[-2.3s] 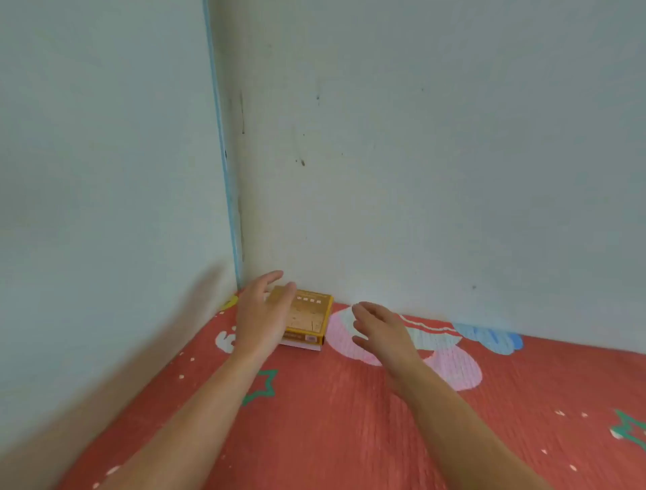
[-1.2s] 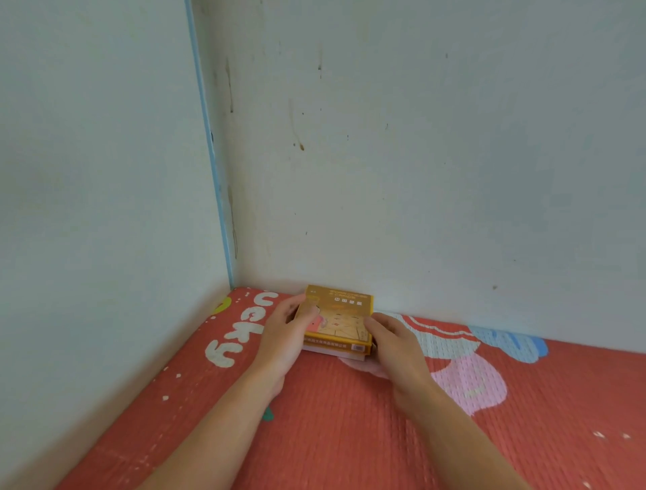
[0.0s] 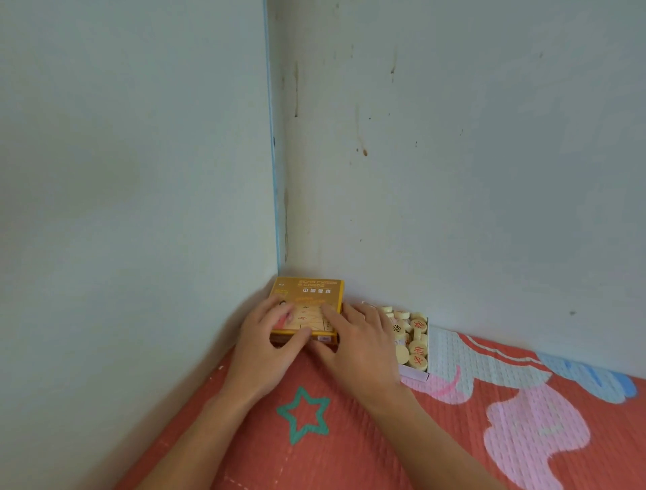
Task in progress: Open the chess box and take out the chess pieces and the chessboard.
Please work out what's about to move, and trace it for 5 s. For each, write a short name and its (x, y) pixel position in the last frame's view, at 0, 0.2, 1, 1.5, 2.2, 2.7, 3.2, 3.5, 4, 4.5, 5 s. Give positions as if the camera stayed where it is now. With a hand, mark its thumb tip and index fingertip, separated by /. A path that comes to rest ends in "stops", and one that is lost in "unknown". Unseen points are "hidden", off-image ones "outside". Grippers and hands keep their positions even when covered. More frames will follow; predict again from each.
white box tray: (406, 349) (406, 349) (406, 349) (405, 343) (407, 337) (407, 339) (432, 336) (456, 336) (533, 344) (496, 325) (416, 330)
plastic chessboard sheet with red grid: hidden hidden hidden (385, 342) (385, 336) (386, 335) (412, 326) (438, 331) (528, 381) (502, 370) (502, 370)
pile of round wooden chess pieces: (407, 336) (407, 336) (407, 336) (402, 335) (402, 329) (401, 333) (424, 329) (449, 333) (571, 416) (497, 387) (497, 387)
left hand: (311, 328)/(301, 301) (311, 342)/(298, 306) (306, 331)/(301, 302) (422, 368)/(375, 302) (400, 354)/(366, 303) (372, 329)/(369, 314) (408, 315)/(407, 295) (448, 319)/(434, 292) (544, 374)/(532, 330) (499, 339)/(482, 304) (383, 317)/(385, 297)
right hand: (310, 335)/(324, 312) (309, 344)/(321, 326) (324, 352)/(332, 329) (432, 379)/(436, 341) (431, 393)/(430, 346) (458, 377)/(451, 349) (566, 357)/(551, 345) (606, 362)/(591, 350) (591, 362)/(570, 360) (585, 363)/(560, 359) (583, 363)/(557, 356)

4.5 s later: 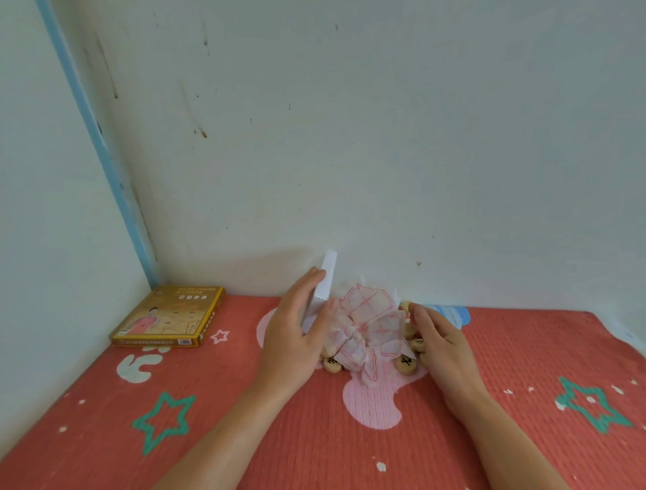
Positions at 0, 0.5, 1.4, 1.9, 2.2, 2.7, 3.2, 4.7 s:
white box tray: (321, 290) (267, 308) (272, 314) (259, 305) (266, 303) (225, 298) (142, 390) (124, 383)
left hand: (337, 301)/(326, 271) (242, 302)/(242, 282) (279, 333)/(285, 326) (245, 303)/(247, 296) (231, 305)/(233, 289) (194, 344)/(200, 333) (134, 439)/(149, 440) (339, 326)/(343, 317)
right hand: (417, 306)/(400, 307) (415, 307)/(399, 305) (414, 307)/(398, 306) (414, 308)/(399, 304) (414, 308)/(398, 305) (409, 309)/(392, 316) (409, 309)/(395, 304) (390, 324)/(386, 317)

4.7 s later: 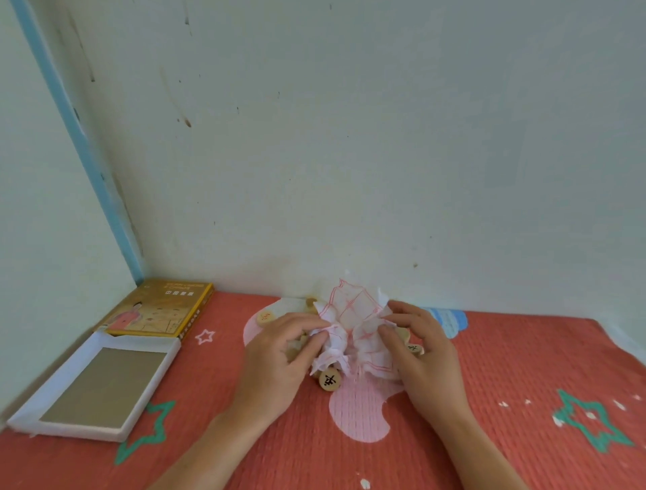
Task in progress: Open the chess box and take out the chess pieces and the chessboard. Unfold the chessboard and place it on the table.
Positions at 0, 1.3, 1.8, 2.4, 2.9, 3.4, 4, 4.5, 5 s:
plastic chessboard sheet with red grid: (354, 327) (392, 317) (473, 307) (468, 309) (454, 310) (452, 311) (450, 311) (443, 312) (443, 311)
pile of round wooden chess pieces: (338, 354) (338, 354) (332, 335) (329, 336) (298, 342) (249, 351) (228, 345) (220, 344) (230, 338)
left hand: (327, 332)/(332, 323) (368, 309)/(375, 300) (406, 317)/(403, 293) (413, 334)/(412, 320) (354, 339)/(363, 321) (291, 337)/(306, 323) (333, 374)/(340, 345) (325, 338)/(326, 321) (355, 322)/(351, 302)
right hand: (381, 331)/(377, 325) (388, 318)/(407, 284) (467, 316)/(477, 292) (461, 317)/(470, 296) (451, 314)/(457, 296) (446, 314)/(453, 293) (443, 317)/(450, 297) (440, 315)/(443, 302) (439, 317)/(442, 301)

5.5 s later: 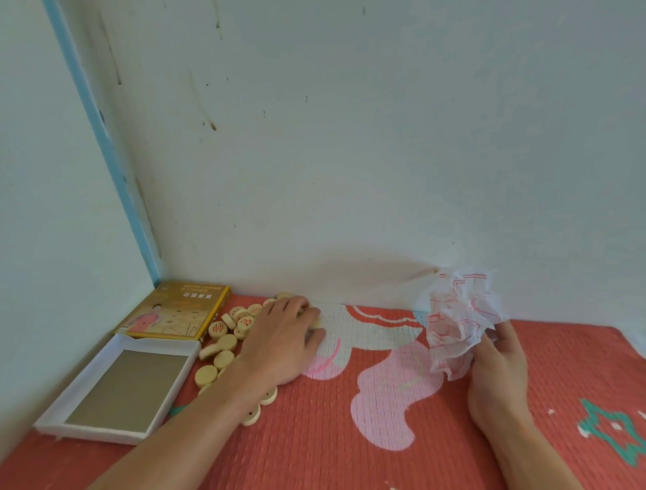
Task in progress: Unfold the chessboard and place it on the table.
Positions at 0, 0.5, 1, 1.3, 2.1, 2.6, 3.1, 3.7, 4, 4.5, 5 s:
plastic chessboard sheet with red grid: (462, 320) (429, 328) (422, 331) (416, 336) (413, 341) (418, 354) (404, 387) (411, 395) (406, 391) (406, 392) (409, 405)
left hand: (322, 328)/(316, 316) (315, 329)/(320, 334) (380, 332)/(379, 316) (411, 326)/(412, 324) (331, 311)/(346, 317) (346, 322)/(357, 329) (318, 359)/(319, 305) (372, 367)/(361, 339) (373, 395)/(357, 342) (370, 390)/(366, 346) (360, 435)/(368, 348)
right hand: (460, 323)/(465, 308) (426, 333)/(430, 306) (426, 339)/(428, 312) (415, 328)/(424, 320) (484, 313)/(465, 329) (464, 332)/(454, 338) (480, 335)/(500, 360) (449, 345)/(443, 332) (430, 381)/(430, 342) (448, 405)/(431, 354) (458, 457)/(439, 360)

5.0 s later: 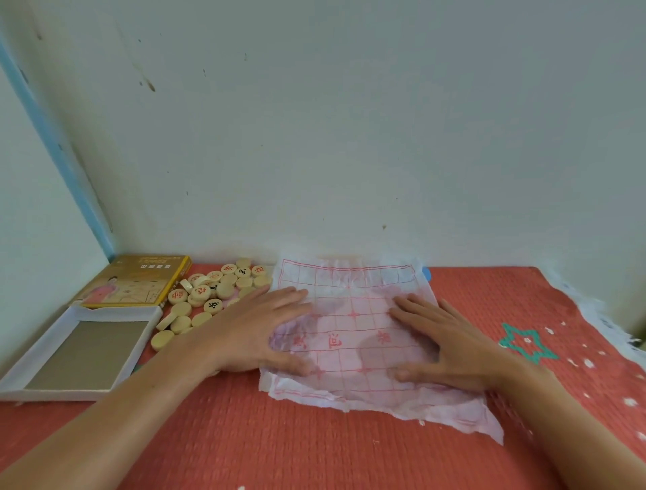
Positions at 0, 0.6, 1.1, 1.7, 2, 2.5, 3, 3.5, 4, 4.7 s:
plastic chessboard sheet with red grid: (358, 338) (356, 342) (359, 349) (367, 352) (367, 354) (367, 356) (362, 354) (362, 352) (363, 354) (360, 343)
left hand: (315, 366)/(322, 296) (321, 385)/(329, 341) (302, 416)/(321, 346) (297, 462)/(318, 363) (288, 483)/(314, 365) (279, 486)/(307, 366) (271, 458)/(302, 367) (305, 306)/(298, 278) (301, 316)/(289, 274) (298, 309)/(284, 268)
right hand: (397, 373)/(386, 302) (401, 390)/(389, 355) (422, 434)/(393, 354) (446, 464)/(412, 371) (457, 482)/(415, 373) (461, 485)/(418, 373) (449, 417)/(426, 364) (413, 300)/(404, 287) (398, 314)/(401, 278) (392, 306)/(398, 271)

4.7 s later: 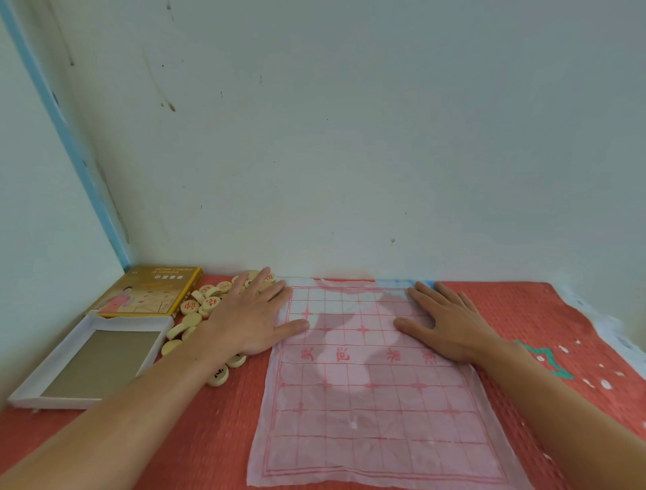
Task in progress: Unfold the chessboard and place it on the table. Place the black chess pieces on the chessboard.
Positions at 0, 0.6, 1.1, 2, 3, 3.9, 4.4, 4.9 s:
wooden chess piece with red character: hidden hidden hidden (272, 278) (322, 286) stops
left hand: (307, 322)/(293, 281) (304, 323)/(290, 277) (300, 305)/(287, 271) (273, 276)/(272, 272) (327, 291)/(329, 291) (267, 289)/(268, 280) (243, 304)/(251, 290) (235, 305)/(246, 292)
right hand: (401, 321)/(407, 285) (404, 318)/(408, 284) (406, 317)/(409, 282) (444, 282)/(436, 275) (443, 284)/(435, 278) (312, 302)/(307, 287) (258, 303)/(252, 290) (250, 302)/(251, 300)

